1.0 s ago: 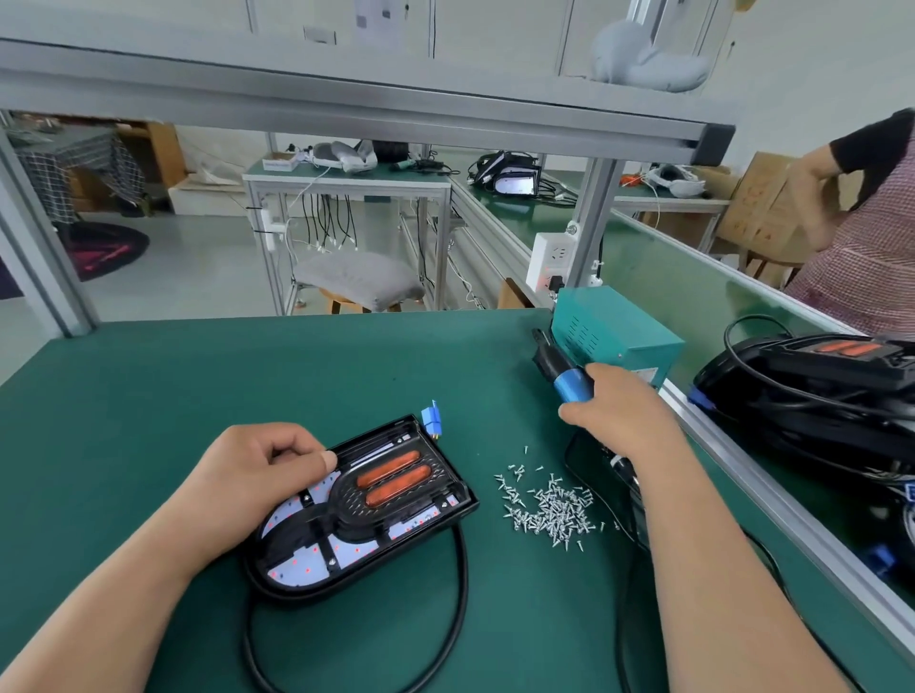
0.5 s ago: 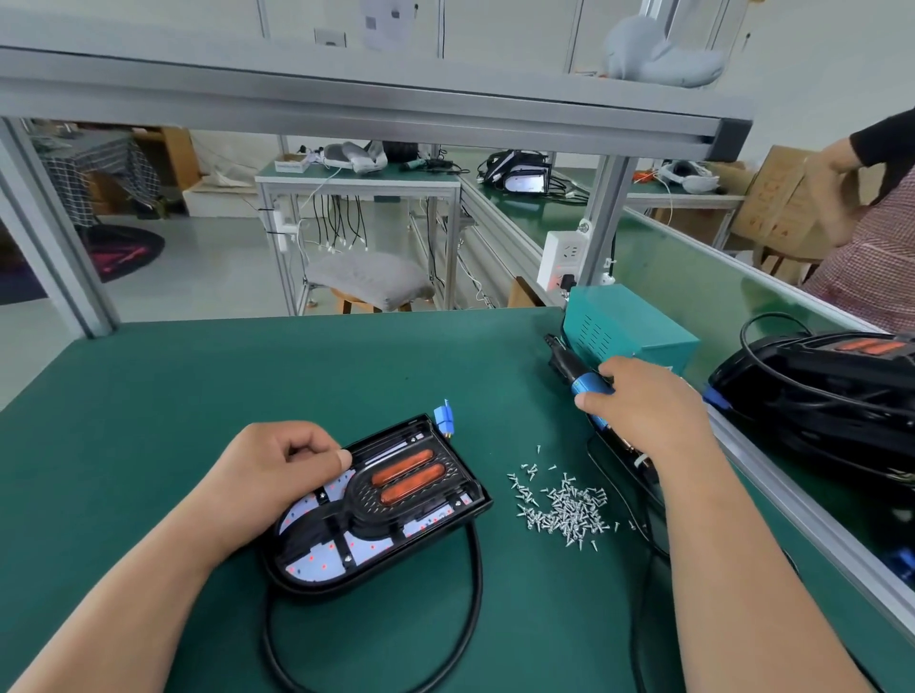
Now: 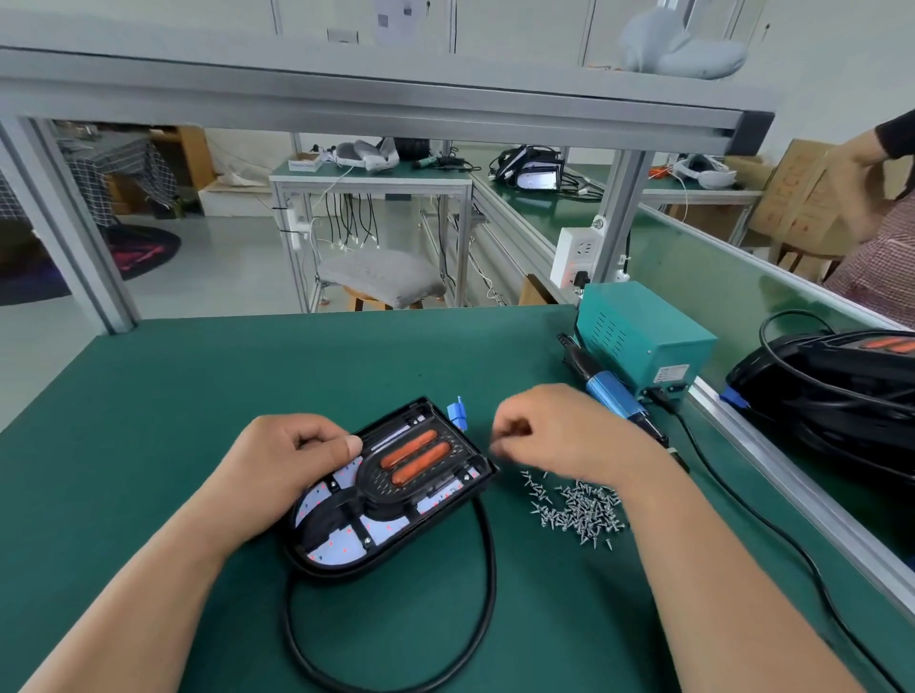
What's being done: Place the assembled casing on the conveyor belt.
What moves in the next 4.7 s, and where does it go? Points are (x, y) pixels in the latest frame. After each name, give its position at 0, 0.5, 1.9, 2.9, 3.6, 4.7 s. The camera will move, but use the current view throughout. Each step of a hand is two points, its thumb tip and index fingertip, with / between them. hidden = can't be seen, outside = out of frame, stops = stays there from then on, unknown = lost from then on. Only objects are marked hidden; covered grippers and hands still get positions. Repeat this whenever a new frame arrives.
black casing with orange strips and cable: (389, 487) (385, 470) (405, 509) (389, 415) (456, 348) outside
left hand: (356, 442)/(352, 451) (344, 431)/(347, 436) (383, 456)/(384, 438) (338, 406)/(312, 457) (318, 384)/(355, 427) (310, 382)/(346, 423)
right hand: (489, 454)/(508, 455) (483, 467)/(518, 460) (483, 440)/(436, 427) (403, 437)/(404, 395) (498, 362)/(473, 332) outside

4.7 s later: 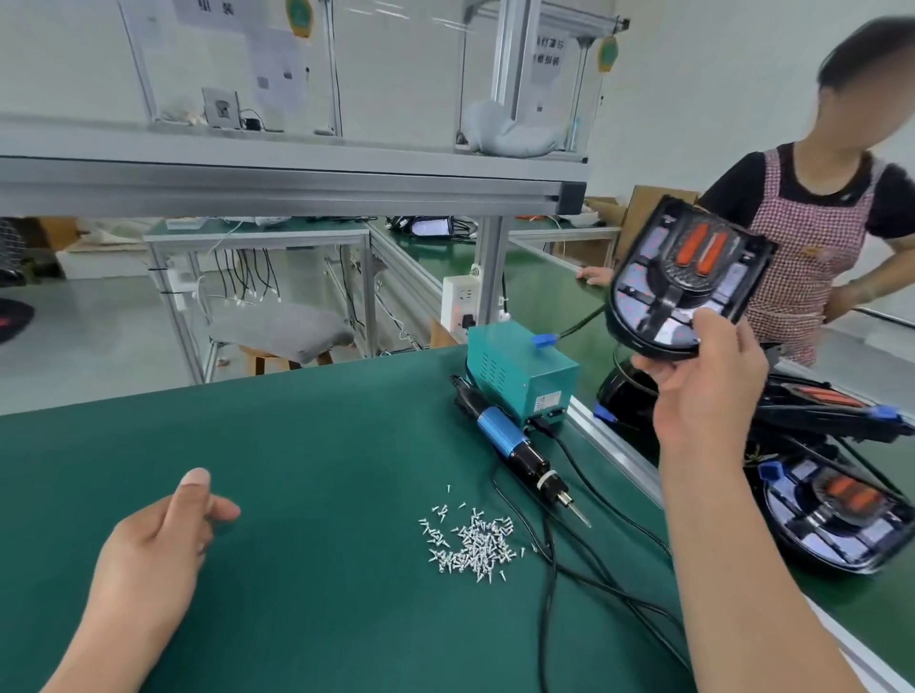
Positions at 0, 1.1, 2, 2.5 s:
black casing with orange strips and cable: (689, 279) (746, 336) (741, 332) (713, 337)
right hand: (692, 320)/(689, 300) (758, 325)/(812, 334) (713, 340)/(773, 328) (717, 353)/(782, 333)

